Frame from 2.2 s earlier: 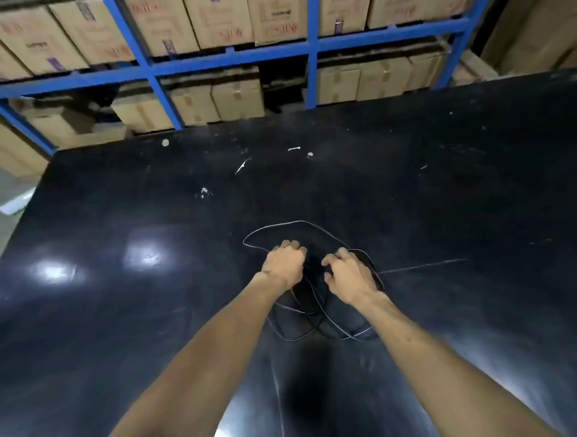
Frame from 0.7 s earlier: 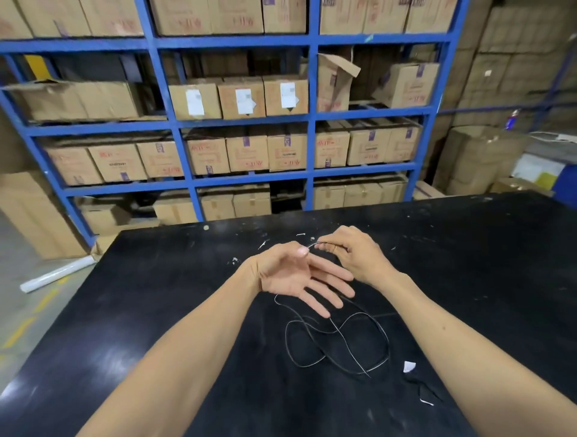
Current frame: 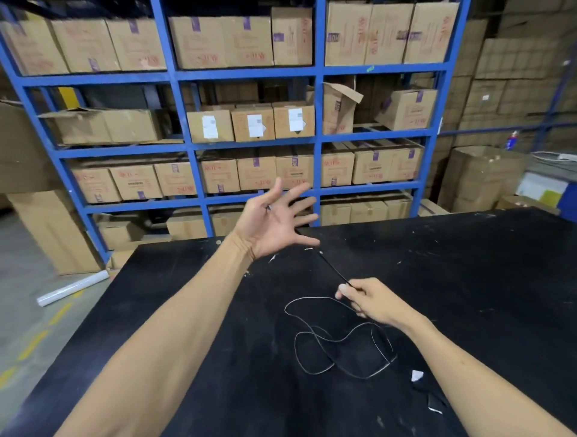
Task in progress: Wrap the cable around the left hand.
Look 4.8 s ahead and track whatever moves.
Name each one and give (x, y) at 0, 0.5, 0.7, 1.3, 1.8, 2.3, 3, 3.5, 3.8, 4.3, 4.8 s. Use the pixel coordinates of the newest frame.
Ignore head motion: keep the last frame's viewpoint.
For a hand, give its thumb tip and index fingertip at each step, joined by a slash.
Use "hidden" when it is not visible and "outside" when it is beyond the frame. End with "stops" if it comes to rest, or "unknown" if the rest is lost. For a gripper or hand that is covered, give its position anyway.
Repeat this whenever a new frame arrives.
thin black cable: (335, 335) (350, 313) (360, 307) (358, 305) (361, 212) (313, 215) (315, 174) (359, 239) (353, 186) (314, 213) (347, 186)
left hand: (288, 183)/(315, 192) (327, 230)/(337, 241) (354, 228)/(376, 238) (291, 188)/(299, 192) (356, 179)/(378, 181) (307, 192)/(319, 197) (298, 149)/(312, 145) (355, 219)/(370, 231) (338, 158)/(364, 156) (308, 190)/(321, 194) (332, 158)/(355, 154)
right hand: (341, 288)/(341, 303) (365, 213)/(367, 215) (361, 208)/(359, 208) (367, 219)/(368, 224) (358, 199)/(351, 201) (373, 198)/(373, 202) (356, 225)/(355, 240) (367, 162)/(362, 159) (355, 190)/(353, 207) (363, 186)/(360, 186) (350, 199)/(349, 210)

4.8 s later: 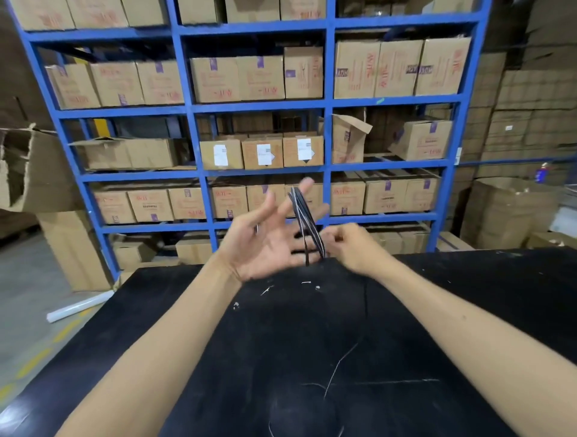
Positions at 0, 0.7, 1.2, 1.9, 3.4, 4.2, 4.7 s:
thin black cable: (307, 225) (319, 279) (271, 192) (318, 288) (280, 217) (298, 273) (277, 243)
left hand: (282, 196)/(314, 192) (313, 247)/(338, 256) (243, 171)/(268, 166) (308, 251)/(333, 258) (257, 189)/(284, 188) (290, 232)/(327, 245) (264, 209)/(260, 244)
right hand: (317, 239)/(312, 252) (328, 203)/(325, 199) (314, 262)/(306, 267) (326, 201)/(322, 197) (300, 265)/(295, 260) (311, 231)/(301, 229) (296, 236)/(288, 240)

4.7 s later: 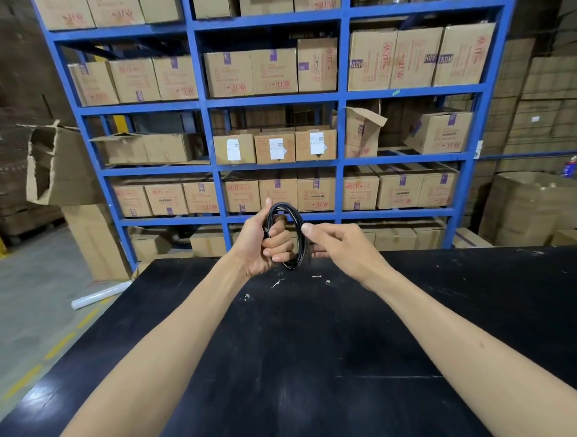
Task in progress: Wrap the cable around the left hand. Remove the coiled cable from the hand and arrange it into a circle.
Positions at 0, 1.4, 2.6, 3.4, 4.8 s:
thin black cable: (285, 234) (302, 234) (310, 252) (307, 258) (345, 290)
left hand: (273, 201)/(268, 235) (286, 199)/(278, 243) (290, 233)/(300, 243) (285, 256)/(291, 256) (338, 274)/(340, 283)
right hand: (304, 228)/(296, 231) (318, 222)/(307, 213) (323, 233)/(320, 215) (323, 237)/(321, 227) (358, 271)/(357, 273)

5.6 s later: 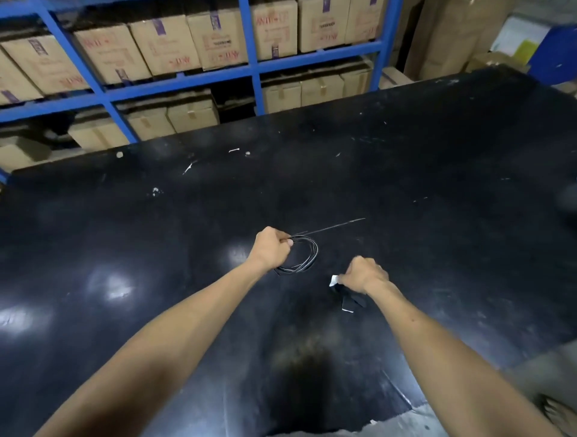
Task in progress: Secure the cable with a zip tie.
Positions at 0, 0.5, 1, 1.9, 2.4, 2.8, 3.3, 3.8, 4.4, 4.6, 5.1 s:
thin black cable: (298, 254) (294, 257) (277, 238) (286, 228) (276, 222) (269, 218) (280, 207) (245, 192) (270, 190) (272, 202) (285, 205)
black tie with white tag: (334, 281) (321, 269) (296, 224) (279, 210) (267, 203) (261, 199) (284, 187) (272, 205) (256, 231) (259, 239) (288, 237)
left hand: (287, 243)/(290, 245) (284, 245)/(287, 246) (267, 225)/(269, 223) (281, 218)/(282, 213) (266, 212)/(276, 207) (262, 209)/(274, 205) (262, 199)/(272, 192) (237, 187)/(240, 185) (256, 185)/(254, 161) (248, 189)/(253, 183) (272, 187)/(277, 198)
right hand: (338, 280)/(346, 284) (323, 273)/(325, 277) (305, 228)/(304, 230) (304, 227)/(309, 217) (280, 197)/(282, 196) (277, 192)/(281, 189) (302, 182)/(298, 178) (259, 214)/(264, 183) (278, 168)/(273, 174) (275, 189)/(272, 166) (293, 187)/(284, 175)

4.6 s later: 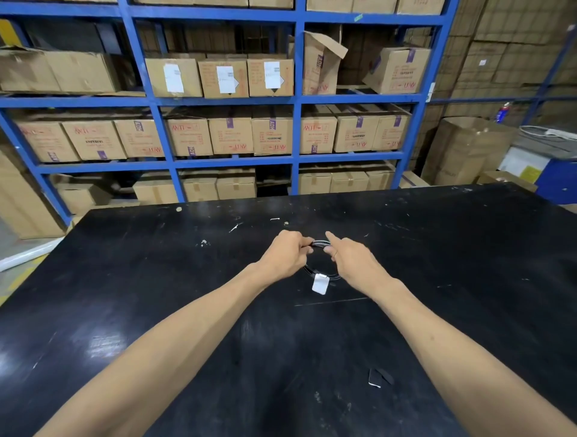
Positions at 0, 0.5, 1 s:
thin black cable: (323, 259) (334, 264) (341, 287)
black tie with white tag: (320, 283) (342, 285) (349, 309)
left hand: (306, 246)/(309, 243) (326, 247)/(328, 256) (335, 274)/(335, 281)
right hand: (329, 249)/(327, 231) (342, 250)/(334, 240) (352, 270)/(341, 269)

